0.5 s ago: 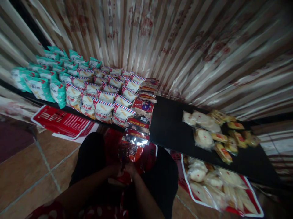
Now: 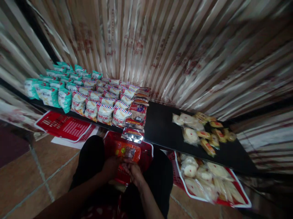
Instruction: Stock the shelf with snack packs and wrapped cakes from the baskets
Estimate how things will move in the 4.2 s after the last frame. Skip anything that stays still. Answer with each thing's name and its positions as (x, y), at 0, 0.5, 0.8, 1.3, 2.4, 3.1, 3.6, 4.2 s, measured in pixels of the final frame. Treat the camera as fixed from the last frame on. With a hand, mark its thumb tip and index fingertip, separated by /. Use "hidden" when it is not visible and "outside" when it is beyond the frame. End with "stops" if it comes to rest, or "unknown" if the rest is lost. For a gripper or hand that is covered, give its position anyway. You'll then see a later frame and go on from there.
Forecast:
red and silver foil snack pack: (124, 165) (126, 170) (133, 162) (149, 149) (142, 100) (140, 101) (140, 101) (141, 98)
left hand: (118, 166)/(123, 164) (120, 169)/(126, 172) (129, 152)/(136, 147) (132, 161)/(133, 143) (140, 121)/(143, 114) (140, 118)/(142, 112) (140, 117)/(143, 112) (142, 112)/(144, 107)
right hand: (126, 164)/(123, 162) (133, 179)/(131, 179) (138, 173)/(134, 174) (155, 156)/(154, 145) (145, 99)/(149, 93) (143, 101)/(146, 97) (146, 100)/(146, 97) (146, 97)/(146, 94)

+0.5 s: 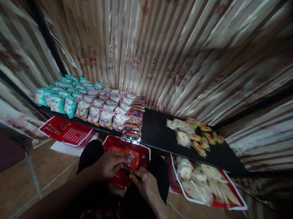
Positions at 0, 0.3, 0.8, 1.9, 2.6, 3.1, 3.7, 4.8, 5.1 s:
red and silver foil snack pack: (125, 168) (131, 158) (145, 147) (139, 107) (137, 107) (137, 107) (138, 105) stops
left hand: (121, 163)/(126, 167) (128, 145)/(133, 142) (131, 156)/(131, 142) (137, 123)/(139, 117) (137, 121)/(139, 116) (137, 120)/(139, 116) (139, 116)/(140, 112) (138, 117)/(139, 114) (140, 131)/(140, 124)
right hand: (132, 175)/(130, 176) (136, 166)/(133, 169) (150, 151)/(150, 144) (141, 106)/(144, 101) (140, 107)/(142, 104) (142, 107)/(142, 104) (142, 103)/(142, 102) (144, 105)/(143, 104) (146, 113)/(145, 111)

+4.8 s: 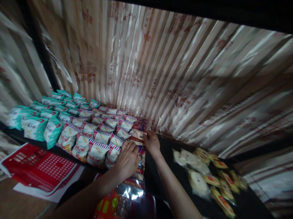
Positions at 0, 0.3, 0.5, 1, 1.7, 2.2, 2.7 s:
left hand: (139, 156)/(140, 151) (142, 186)/(142, 170) (138, 188)/(140, 173) (134, 183)/(139, 175) (142, 200)/(146, 193) unknown
right hand: (145, 135)/(143, 132) (149, 149)/(147, 145) (147, 161)/(145, 156) (144, 171)/(141, 163) (146, 173)/(144, 164) unknown

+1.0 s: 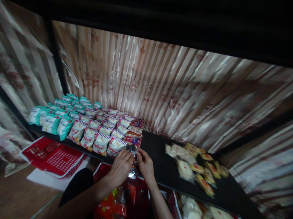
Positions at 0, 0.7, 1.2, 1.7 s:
left hand: (131, 162)/(134, 157) (136, 168)/(139, 166) unknown

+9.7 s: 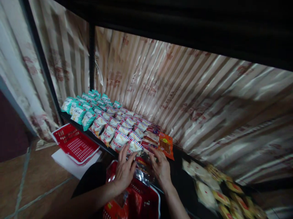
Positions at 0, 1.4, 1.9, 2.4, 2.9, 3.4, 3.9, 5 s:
left hand: (131, 162)/(137, 154) (110, 141)/(112, 133) (107, 138)/(111, 131) (106, 135)/(106, 126) (107, 133)/(104, 124) stops
right hand: (151, 154)/(149, 149) (123, 121)/(120, 123) (117, 120)/(114, 123) (111, 115)/(110, 116) (115, 111)/(114, 113) (114, 111)/(113, 113) (119, 110)/(120, 113) (121, 114)/(120, 114)

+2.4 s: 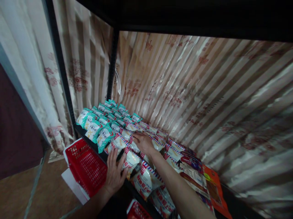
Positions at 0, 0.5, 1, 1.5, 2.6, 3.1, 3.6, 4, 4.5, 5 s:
left hand: (125, 166)/(126, 154) (127, 164)/(124, 150) (128, 164)/(123, 149) (128, 164)/(122, 150) (128, 163)/(123, 150) (128, 169)/(127, 156) (146, 198)/(149, 187) (146, 189)/(150, 181) (146, 192)/(149, 184) (145, 190)/(148, 183)
right hand: (133, 138)/(130, 137) (137, 132)/(134, 132) (135, 130)/(132, 132) (141, 128)/(140, 130) (143, 135)/(142, 134) (154, 150)/(152, 149) (157, 143)/(155, 142) (156, 143)/(154, 144) (155, 133)/(153, 136) (158, 132)/(158, 135)

